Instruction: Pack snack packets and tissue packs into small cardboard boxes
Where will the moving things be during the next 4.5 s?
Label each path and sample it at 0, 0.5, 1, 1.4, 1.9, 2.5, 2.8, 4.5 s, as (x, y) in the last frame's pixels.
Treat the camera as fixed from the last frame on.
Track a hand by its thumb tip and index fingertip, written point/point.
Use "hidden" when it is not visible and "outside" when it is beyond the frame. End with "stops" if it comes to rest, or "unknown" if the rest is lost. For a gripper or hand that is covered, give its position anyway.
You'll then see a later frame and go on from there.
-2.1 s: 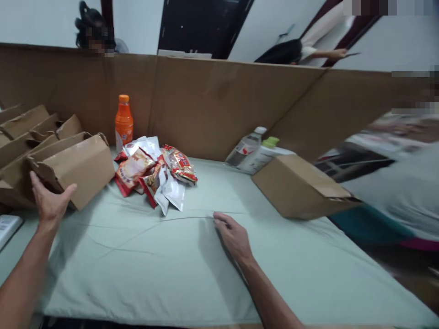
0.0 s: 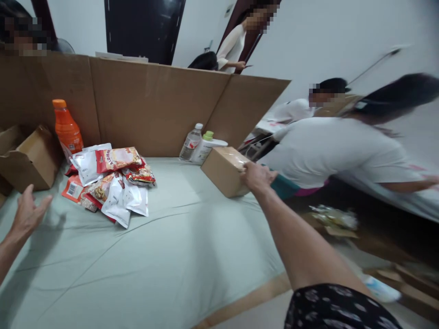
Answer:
small taped cardboard box: (228, 171) (224, 182) (219, 196) (217, 320) outside outside outside outside
purple tissue pack: hidden hidden hidden outside outside outside outside (208, 204)
purple tissue pack: hidden hidden hidden (187, 292) outside outside outside outside
left hand: (54, 195)/(34, 185) (30, 239)/(25, 217) (59, 250)/(61, 228) outside/(137, 272) outside outside outside outside

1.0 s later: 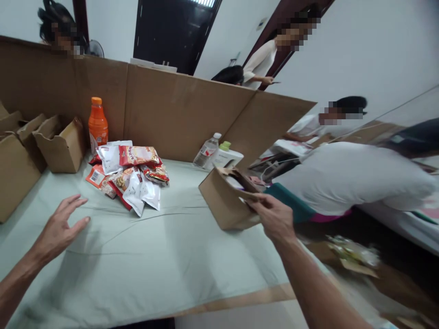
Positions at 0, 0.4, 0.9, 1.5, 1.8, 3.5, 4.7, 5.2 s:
small taped cardboard box: (230, 198) (219, 291) (156, 311) (158, 301) (156, 314) (129, 274) (121, 283) (130, 257)
purple tissue pack: hidden (230, 291) (168, 306) (164, 296) (161, 300) (226, 191) (183, 207) (183, 207)
purple tissue pack: hidden (194, 267) (130, 293) (132, 286) (134, 296) (103, 277) (218, 244) (202, 254)
left hand: (88, 218)/(88, 203) (143, 289)/(156, 241) (89, 316)/(109, 324) outside/(116, 301) outside/(129, 325) (60, 305)/(59, 326) (68, 328)/(34, 263) (89, 302)/(79, 226)
right hand: (246, 197)/(245, 197) outside outside/(193, 328) (170, 310)/(150, 268) (157, 321)/(138, 259) (227, 187)/(227, 172) (233, 254)/(230, 222) (213, 296)/(205, 265)

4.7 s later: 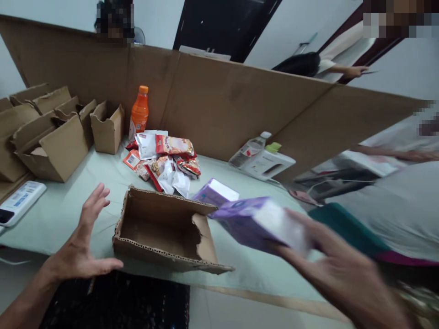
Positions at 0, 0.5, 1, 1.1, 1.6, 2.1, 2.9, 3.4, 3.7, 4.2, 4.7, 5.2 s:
small taped cardboard box: (168, 230) (164, 224) (148, 214) (151, 215) (142, 210) (153, 212) (165, 218) (156, 217) (157, 216) (161, 219) (158, 217) (150, 212)
purple tissue pack: (216, 194) (216, 194) (216, 194) (216, 194) (216, 194) (216, 194) (216, 194) (216, 195) (253, 179) (184, 206) (166, 212) (160, 209)
purple tissue pack: (259, 226) (250, 220) (250, 220) (250, 220) (250, 220) (236, 221) (128, 206) (137, 208) stops
left hand: (124, 252)/(110, 199) (131, 245)/(126, 189) (120, 229)/(117, 183) (122, 230)/(124, 183) (117, 225)/(117, 184) unknown
right hand: (271, 241)/(276, 211) (248, 263)/(244, 238) (189, 219)/(170, 215) (159, 226)/(150, 228) (202, 234)/(189, 222) (231, 224)/(241, 210) (127, 220)/(131, 202) (217, 190)/(224, 175) (256, 183)/(258, 172) (190, 213)/(198, 203) (165, 223)/(168, 209) (166, 219)/(165, 206)

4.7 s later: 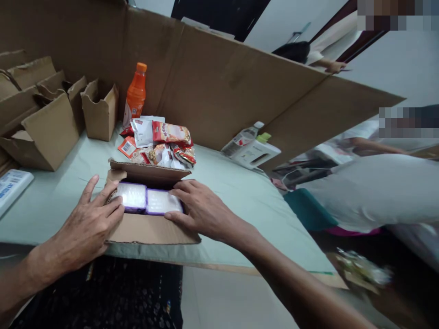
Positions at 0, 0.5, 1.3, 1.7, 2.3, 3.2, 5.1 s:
small taped cardboard box: (152, 206) (147, 201) (148, 194) (143, 196) (144, 207) hidden (287, 165)
left hand: (106, 228)/(123, 215) (100, 225)/(122, 213) (113, 209)/(116, 181) (114, 198)/(123, 175) (108, 209)/(127, 193) (149, 207)/(152, 194) unknown
right hand: (164, 212)/(166, 198) (164, 208)/(162, 195) (186, 208)/(172, 212) (168, 204)/(161, 180) (165, 239)/(150, 201) unknown

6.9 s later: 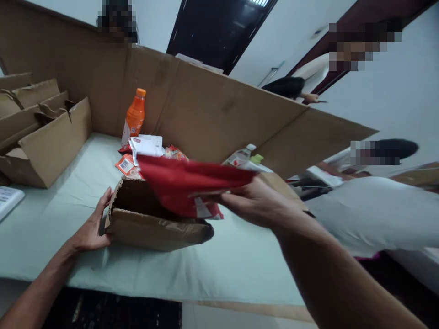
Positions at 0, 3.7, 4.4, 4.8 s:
red snack packet: hidden (166, 226) (179, 176) (165, 165)
large multicolored snack bag: (176, 154) hidden (207, 199) (204, 202)
left hand: (112, 232)/(108, 188) (155, 225)/(152, 225) (166, 156)/(163, 163) (169, 151)/(171, 140)

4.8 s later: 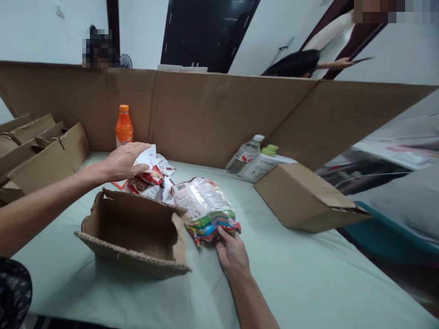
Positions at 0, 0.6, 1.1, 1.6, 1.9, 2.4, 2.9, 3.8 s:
small cardboard box with ragged flaps: (134, 236) (134, 236) (134, 236) (139, 255) (145, 257) (141, 249) (141, 247) (141, 241)
red snack packet: (143, 178) (123, 181) stops
large multicolored snack bag: (204, 210) (202, 147) (131, 160) (133, 200) (135, 224) (140, 235) stops
left hand: (146, 163)/(149, 151) (153, 180)/(154, 133) (88, 202)/(96, 143) (99, 242)/(98, 241) (99, 239)/(99, 242) (96, 238)/(100, 210) (100, 231)/(105, 217) (103, 234)/(112, 225)
right hand: (216, 223)/(221, 221) (230, 202)/(239, 188) (162, 208)/(167, 187) (160, 218)/(163, 230) (166, 237)/(159, 246) (207, 243)/(196, 238) (177, 244)/(163, 234) (197, 249)/(177, 238)

